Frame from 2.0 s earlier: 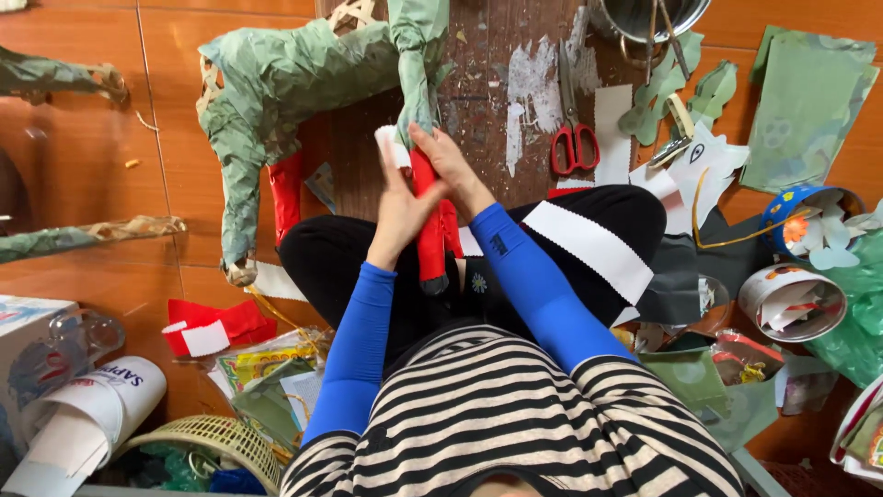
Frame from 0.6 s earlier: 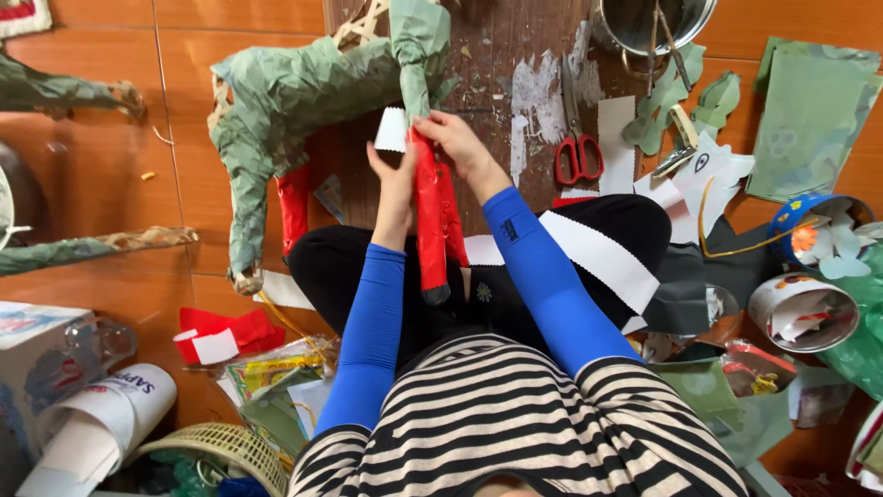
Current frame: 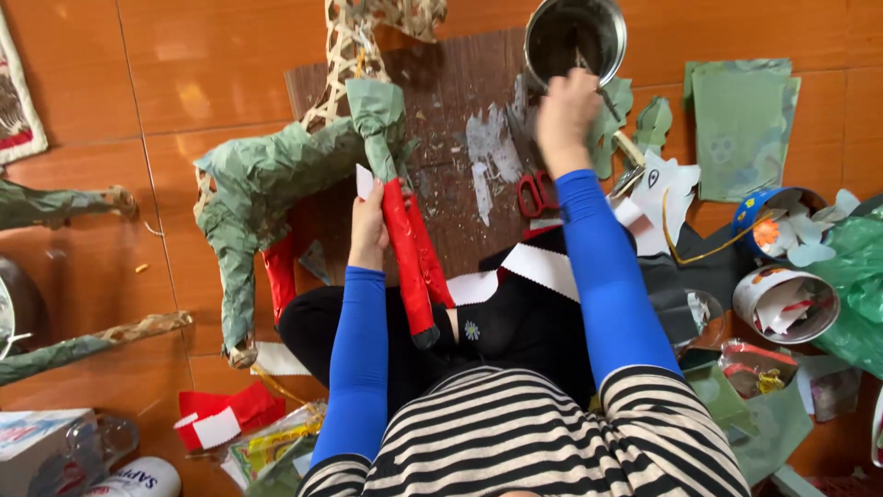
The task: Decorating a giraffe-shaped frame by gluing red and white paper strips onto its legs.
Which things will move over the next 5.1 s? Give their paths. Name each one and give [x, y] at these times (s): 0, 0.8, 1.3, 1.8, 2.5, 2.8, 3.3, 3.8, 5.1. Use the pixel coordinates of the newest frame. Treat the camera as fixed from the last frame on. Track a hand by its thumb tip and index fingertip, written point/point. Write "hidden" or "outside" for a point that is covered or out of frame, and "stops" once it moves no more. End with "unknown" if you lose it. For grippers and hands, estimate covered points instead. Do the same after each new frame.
paper-covered bamboo giraffe frame: [301, 155] [308, 171] [308, 158] [307, 155] [302, 159] [304, 160] [302, 151] [312, 140] [369, 131]
short red paper strip with white back: [368, 182] [390, 198] [380, 178] [379, 175] [392, 180] [392, 179] [397, 166] [397, 162] hidden
wooden glue stick: [585, 69] [525, 128] [404, 208] [405, 213] [578, 63] [586, 88] [586, 88] [586, 88] hidden
black paper piece: [679, 297] [679, 297] [679, 297] [679, 297] [679, 297] [679, 297] [679, 297] [679, 297] [666, 284]
left hand: [377, 181]/[392, 181] [375, 186]/[372, 169] [344, 177]/[363, 157] [335, 182]/[366, 156] [342, 180]/[379, 157] [345, 175]/[380, 152] [376, 154]/[390, 139] [307, 195]/[307, 174] [383, 267]/[386, 257]
right hand: [556, 92]/[555, 87] [540, 163]/[525, 161] [452, 234]/[431, 221] [451, 237]/[433, 224] [606, 96]/[600, 88] [392, 184]/[410, 181] [395, 167]/[408, 169] [420, 170]/[403, 172] [682, 280]/[691, 282]

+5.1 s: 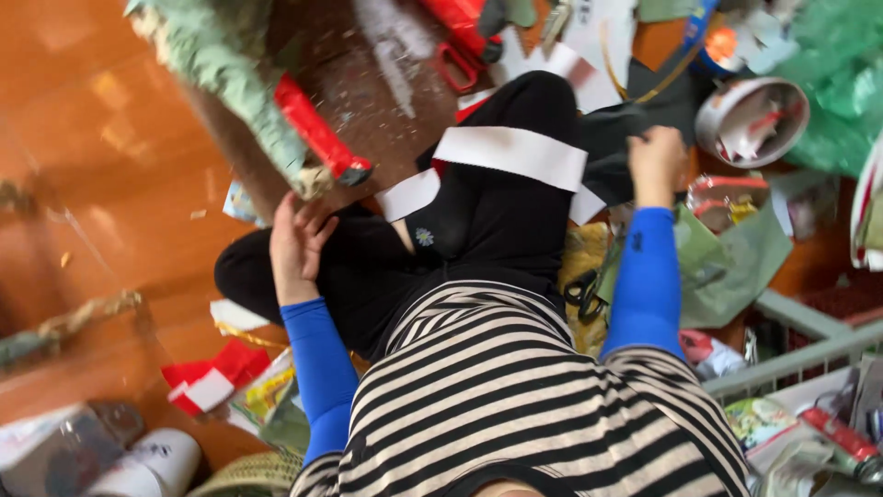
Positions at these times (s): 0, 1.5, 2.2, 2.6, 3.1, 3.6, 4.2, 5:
paper-covered bamboo giraffe frame: [207, 34] [285, 89] [276, 79] [268, 79] [284, 77] [275, 66] [265, 67] [264, 80]
black paper piece: [614, 152] [335, 190] [314, 170] [338, 171] [369, 160] [368, 161] [353, 172] [353, 184]
left hand: [287, 202]/[292, 190] [314, 191]/[345, 177] [344, 166]/[340, 160] [329, 153]/[311, 131] [346, 148]/[321, 130] [356, 150]/[337, 132] [343, 152]/[339, 146] [341, 157]/[337, 158]
right hand: [631, 144]/[642, 143] [396, 231]/[339, 209] [318, 160]/[329, 156] [318, 157]/[326, 151] [426, 133]/[403, 124] [360, 153]/[370, 146] [353, 159]/[345, 150] [439, 181]/[435, 170]

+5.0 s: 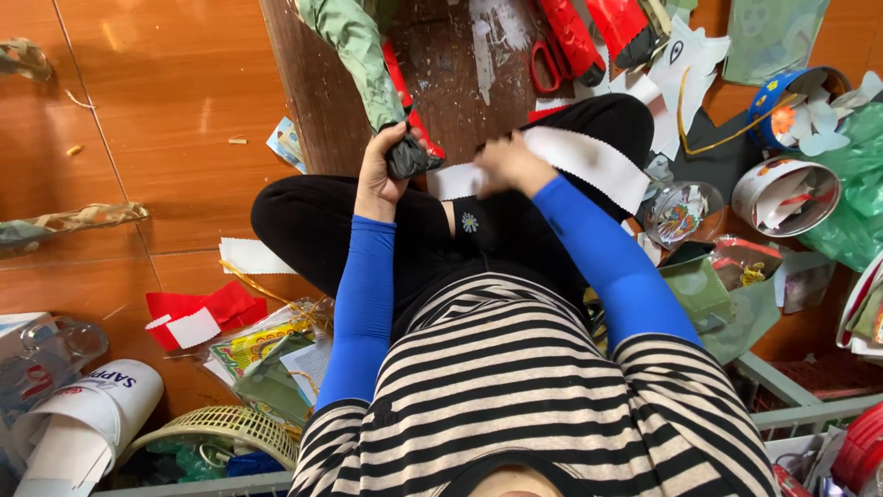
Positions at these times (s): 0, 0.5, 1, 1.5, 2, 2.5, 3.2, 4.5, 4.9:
paper-covered bamboo giraffe frame: [341, 25] outside outside outside outside outside outside outside outside
black paper piece: [407, 156] [408, 167] [407, 167] [409, 153] [432, 124] [443, 84] [431, 119] [417, 116] [417, 116]
long red paper strip with white back: [590, 162] [590, 162] [606, 159] [593, 169] outside outside outside [467, 20] [498, 29]
left hand: [402, 126]/[395, 126] [397, 134]/[402, 134] [395, 125]/[401, 126] [395, 105]/[401, 106] [413, 94]/[422, 86] [425, 60]/[421, 57] [420, 86]/[411, 83] [377, 91]/[374, 89] [383, 87]/[389, 87]
right hand: [481, 175]/[479, 163] [487, 187]/[489, 188] [505, 147]/[505, 153] [550, 121]/[554, 120] outside outside outside [444, 102]/[449, 134] [457, 74]/[466, 57]

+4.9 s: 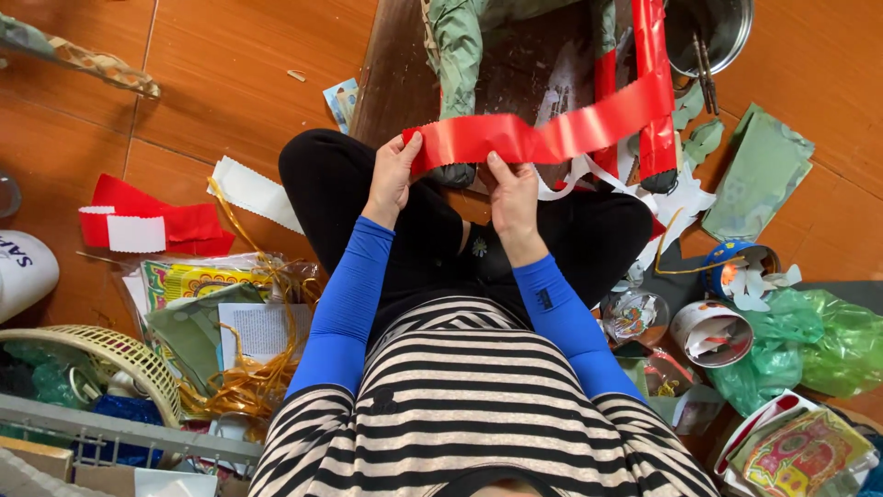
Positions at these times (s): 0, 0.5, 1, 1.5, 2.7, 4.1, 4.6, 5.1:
paper-covered bamboo giraffe frame: [504, 11] [504, 11] [492, 17] [517, 9] [503, 34] [516, 8] [517, 15] outside
black paper piece: [454, 174] [454, 174] [459, 180] hidden [454, 184] [461, 193] [468, 193] [451, 195]
long red paper strip with white back: [538, 141] [549, 151] [552, 148] [568, 140] [519, 122] [518, 139] [513, 149] [383, 61]
left hand: [420, 131]/[423, 132] [429, 142]/[423, 129] [464, 153]/[450, 132] [471, 154]/[457, 142] [413, 166]/[420, 190] [479, 164]/[462, 143] [484, 175]/[459, 138] [392, 48]/[352, 8]
right hand: [489, 154]/[500, 145] [490, 161]/[502, 151] [483, 161]/[486, 164] [454, 175]/[451, 156] [443, 138]/[451, 124] [557, 153]/[546, 167] [441, 133]/[449, 139] [433, 144]/[474, 95]

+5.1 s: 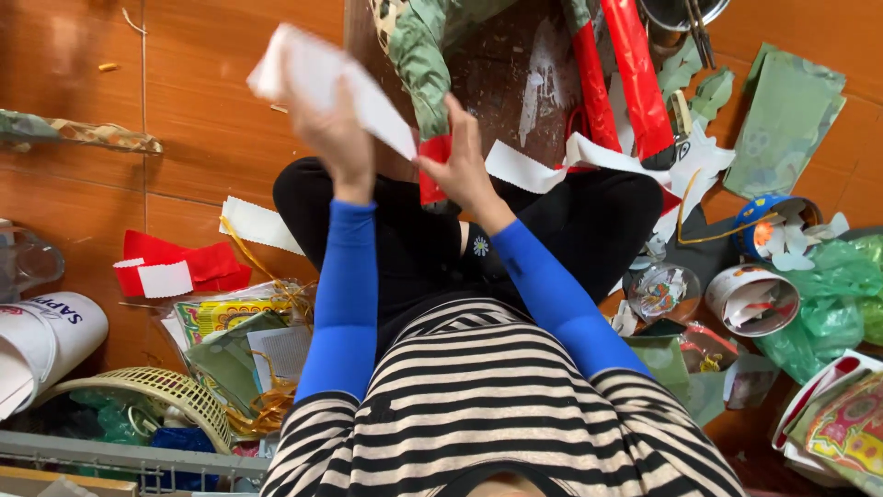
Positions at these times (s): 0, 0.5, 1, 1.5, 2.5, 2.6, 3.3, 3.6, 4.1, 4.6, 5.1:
paper-covered bamboo giraffe frame: [435, 21] outside outside outside outside outside outside outside outside outside outside
black paper piece: [436, 206] [442, 206] [441, 207] [440, 208] [441, 212] [445, 212] [440, 224] [443, 222] [451, 219] [445, 223] [477, 164]
long red paper strip with white back: [345, 90] [482, 128] [481, 136] [376, 113] [438, 113] [431, 115] [429, 153] [428, 143] [438, 145] [436, 151] [446, 59]
left hand: [349, 77]/[299, 51] [449, 142]/[409, 117] [463, 154]/[434, 125] [360, 93]/[300, 68] [455, 129]/[400, 92] [450, 132]/[398, 88] [385, 90]/[360, 57] [406, 85]/[390, 78] [417, 76]/[381, 63] [393, 52]/[357, 35] [307, 84]/[246, 39]
right hand: [415, 156]/[445, 100] [463, 128]/[463, 129] [430, 122]/[435, 113] [411, 110]/[433, 77] [492, 110]/[475, 122] [445, 91]/[444, 83] [428, 64]/[412, 89] [440, 95]/[419, 120] [441, 99]/[426, 133] [423, 159]/[434, 123] [475, 39]/[418, 57]

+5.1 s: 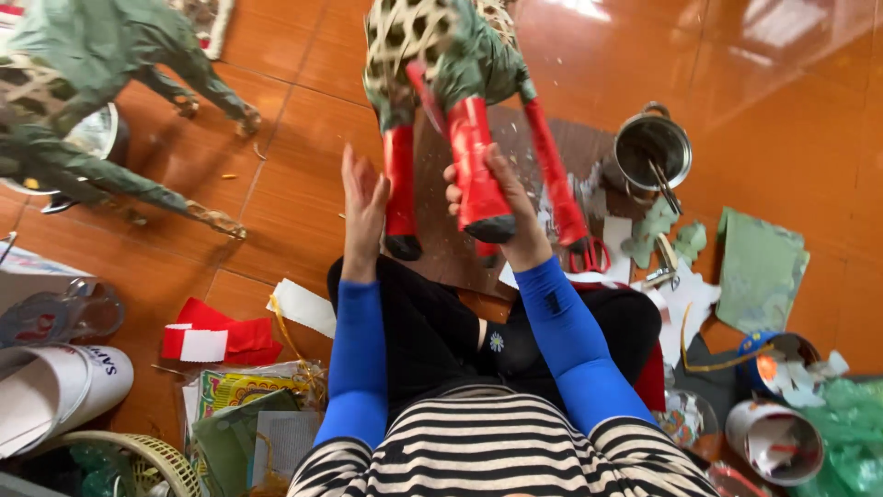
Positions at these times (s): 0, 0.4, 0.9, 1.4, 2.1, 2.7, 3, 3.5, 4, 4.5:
paper-covered bamboo giraffe frame: [448, 62] [390, 32] [362, 84] [356, 78] [359, 83] [348, 92] [354, 99] [355, 85] [452, 91] [426, 101]
short red paper strip with white back: [535, 117] hidden hidden hidden hidden hidden hidden [445, 133] [489, 152] [475, 162]
black paper piece: [490, 228] [466, 264] [440, 288] [434, 283] [427, 284] [418, 282] [425, 282] [422, 273] [444, 271] [429, 281]
long red paper strip with white back: [473, 159] [447, 180] [423, 216] [420, 198] [415, 209] [410, 238] [409, 216] [407, 205] [435, 205] [431, 212]
second long red paper strip with white back: [596, 282] [596, 282] [596, 282] [596, 282] [596, 282] [596, 282] [596, 282] [596, 282] [621, 247] [698, 236]
left hand: [380, 176]/[349, 148] [334, 219]/[321, 172] [379, 163]/[371, 144] [424, 146]/[392, 109] [412, 135]/[401, 95] [397, 123]/[399, 107] [397, 131]/[395, 132] [405, 121]/[409, 112] [434, 139]/[440, 104] [577, 240]/[574, 227]
right hand: [492, 146]/[456, 160] [474, 186]/[443, 199] [441, 212]/[409, 226] [432, 206]/[403, 216] [427, 209]/[395, 221] [415, 210]/[390, 232] [423, 211]/[394, 234] [450, 220]/[444, 197] [597, 259]/[602, 247] [572, 281]/[577, 265]

